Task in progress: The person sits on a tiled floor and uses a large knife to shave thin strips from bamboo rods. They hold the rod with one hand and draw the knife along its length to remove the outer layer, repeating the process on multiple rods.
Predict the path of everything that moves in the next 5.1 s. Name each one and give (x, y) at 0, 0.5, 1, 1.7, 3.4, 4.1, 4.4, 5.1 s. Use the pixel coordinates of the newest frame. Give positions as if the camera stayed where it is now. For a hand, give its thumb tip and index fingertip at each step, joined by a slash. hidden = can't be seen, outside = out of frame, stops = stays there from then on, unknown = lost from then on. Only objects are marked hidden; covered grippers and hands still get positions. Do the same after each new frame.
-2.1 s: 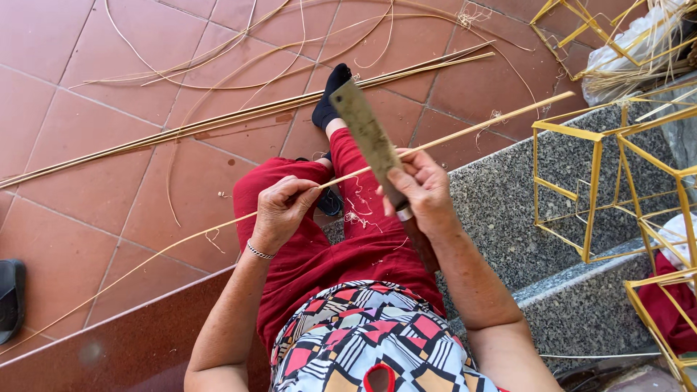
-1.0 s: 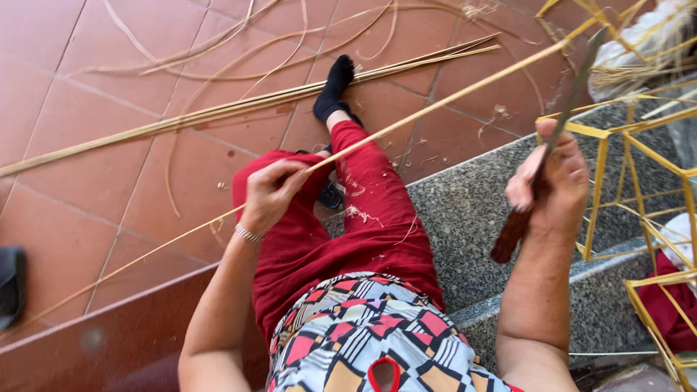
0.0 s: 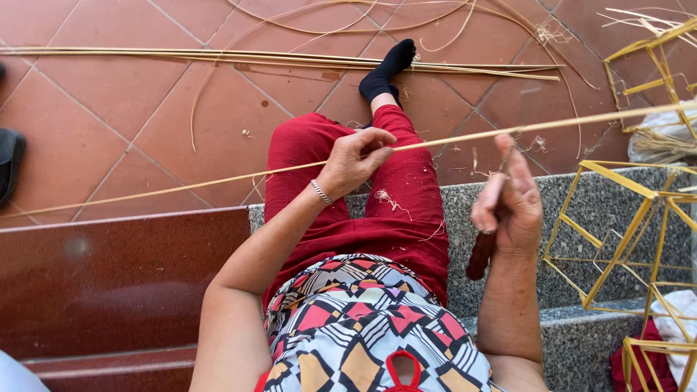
cleaver knife with wooden handle: (498, 196) (480, 150) (479, 153) (454, 164) (469, 157) (468, 146) (463, 148) (462, 147)
long thin bamboo strip: (365, 155) (297, 172) (285, 171) (288, 168) (358, 152) (381, 145) (378, 148) (362, 160)
left hand: (391, 152)/(394, 141) (248, 153)/(241, 146) (255, 173)/(255, 171) (285, 173)/(283, 167) (394, 151)/(389, 125) (383, 151)/(373, 120) (401, 230)/(407, 209) (376, 198)/(376, 193)
right hand: (512, 179)/(501, 136) (485, 151)/(474, 138) (486, 151)/(478, 144) (461, 162)/(453, 147) (476, 147)/(465, 133) (476, 142)/(465, 121) (468, 142)/(457, 118) (470, 152)/(456, 127)

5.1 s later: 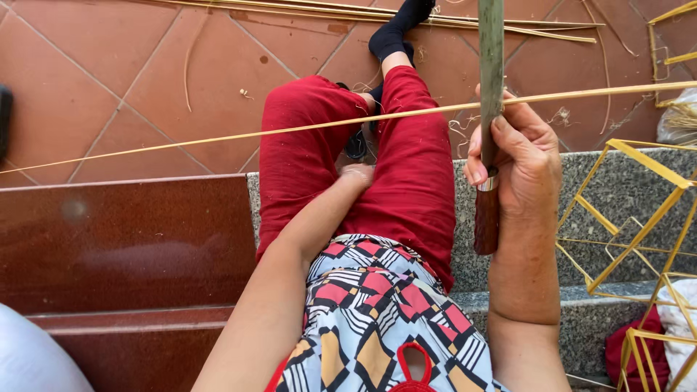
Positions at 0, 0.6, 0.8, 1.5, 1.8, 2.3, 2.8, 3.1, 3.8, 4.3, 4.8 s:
cleaver knife with wooden handle: (490, 109) (474, 111) (467, 115) (425, 140) (446, 142) (477, 139) (541, 136) (615, 141) (582, 203) (539, 191) (498, 179)
long thin bamboo strip: (370, 119) (370, 115) (370, 114) (384, 128) (367, 129) (351, 132) (380, 132) (326, 122) (319, 133) (292, 132) (228, 129)
left hand: (383, 160)/(383, 155) (371, 112)/(375, 94) (377, 156)/(375, 154) (395, 139)/(396, 112) (398, 132)/(399, 123) (388, 135)/(387, 129) (370, 133)/(371, 130) (358, 128)/(358, 125) (383, 128)/(385, 121) (398, 133)/(388, 128) unknown
right hand: (500, 115)/(486, 84) (482, 118)/(469, 91) (476, 118)/(465, 92) (438, 145)/(425, 122) (459, 150)/(450, 121) (490, 147)/(478, 132) (551, 149)/(542, 136) (623, 154)/(621, 133) (585, 149)/(591, 111) (498, 112)/(508, 75) (484, 121)/(491, 84)

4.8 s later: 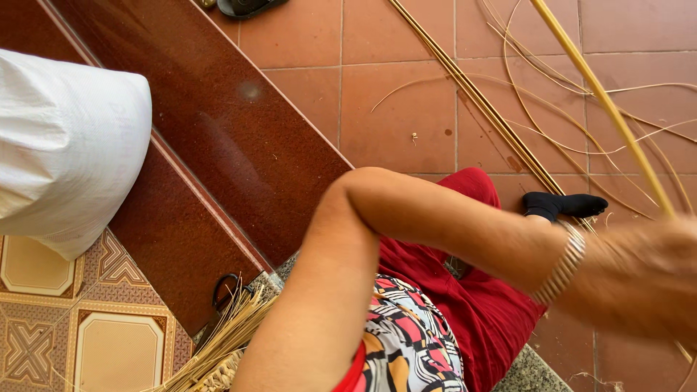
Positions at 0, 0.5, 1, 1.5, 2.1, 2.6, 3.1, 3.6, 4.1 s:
cleaver knife with wooden handle: (588, 354) (566, 316) (529, 290) (569, 342) (577, 322) (577, 328) (571, 327) (567, 326) (564, 328)
long thin bamboo strip: (448, 130) (412, 88) (426, 109) (447, 109) (433, 129) (442, 130) (444, 132) stops
right hand: (622, 306)/(653, 288) (567, 323)/(592, 301) (543, 304)/(562, 279) (571, 346)/(586, 312) (605, 350)/(564, 288) (600, 357)/(561, 291) (594, 360)/(556, 294) (588, 358)/(552, 295) (579, 359)/(544, 297)

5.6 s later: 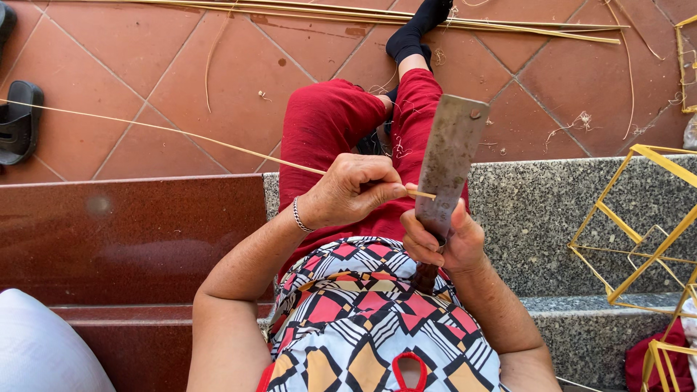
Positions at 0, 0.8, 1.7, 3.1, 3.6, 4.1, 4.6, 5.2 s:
cleaver knife with wooden handle: (442, 187) (447, 189) (519, 182) (456, 179) (480, 162) (529, 154) (558, 149) (622, 141)
long thin bamboo strip: (196, 136) (202, 137) (194, 130) (216, 143) (214, 131) (276, 123) (305, 113) (348, 91)
left hand: (404, 193)/(392, 191) (399, 198)/(393, 194) (394, 163)/(394, 159) (456, 211)/(479, 192) (415, 126)/(419, 127) (278, 62)/(290, 63) outside outside
right hand: (466, 201)/(410, 190) (472, 203)/(407, 190) (547, 194)/(476, 154) (483, 192)/(438, 217) (511, 153)/(458, 141) (566, 142)/(516, 127) (596, 138)/(548, 124) (645, 147)/(592, 108)

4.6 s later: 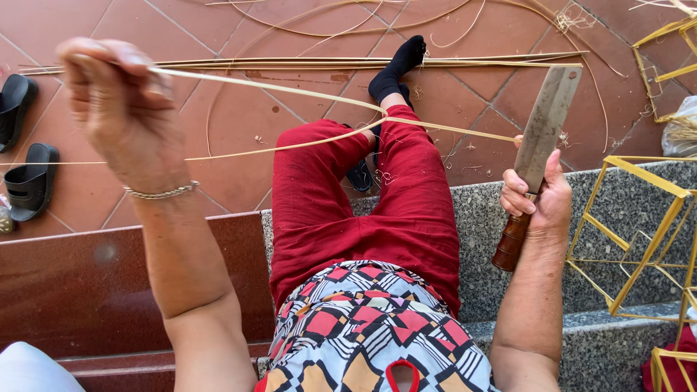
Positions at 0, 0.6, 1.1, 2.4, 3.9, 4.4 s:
cleaver knife with wooden handle: (534, 163) (585, 150) (444, 156) (471, 137) (519, 133) (437, 130)
long thin bamboo strip: (294, 146) (327, 123) (372, 134) (380, 117) (419, 82) (445, 123)
left hand: (83, 62)/(104, 65) outside outside (351, 35)/(366, 49) outside outside
right hand: (565, 151)/(520, 141) (608, 154)/(552, 123) (478, 137)/(424, 126) (501, 111)/(453, 104) (561, 125)/(493, 101) (465, 116)/(421, 125)

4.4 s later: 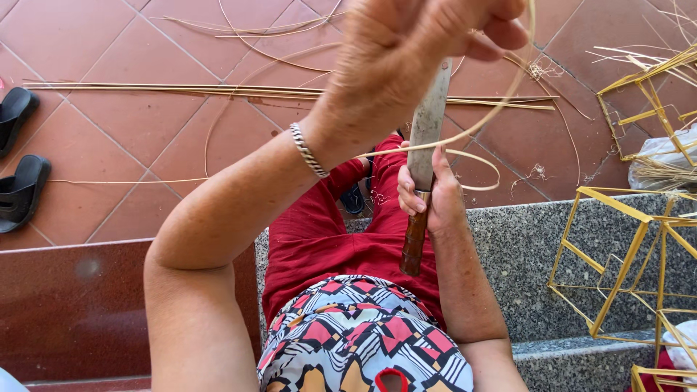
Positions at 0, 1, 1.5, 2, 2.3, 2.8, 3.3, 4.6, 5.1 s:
cleaver knife with wooden handle: (423, 158) (500, 103) (525, 104) (527, 100) (529, 90) (540, 91) (546, 108) (377, 138) (331, 143)
long thin bamboo strip: (430, 145) (483, 63) (504, 74) (564, 41) (514, 56) (432, 75) (361, 105) (332, 112) (321, 126)
right hand: (446, 146)/(408, 153) (542, 72)/(499, 103) (571, 78)/(519, 95) (567, 60)/(521, 90) (576, 51)/(524, 68) (585, 67)/(531, 70) (582, 93)/(533, 101) (394, 119)/(363, 126) (336, 129)/(326, 137)

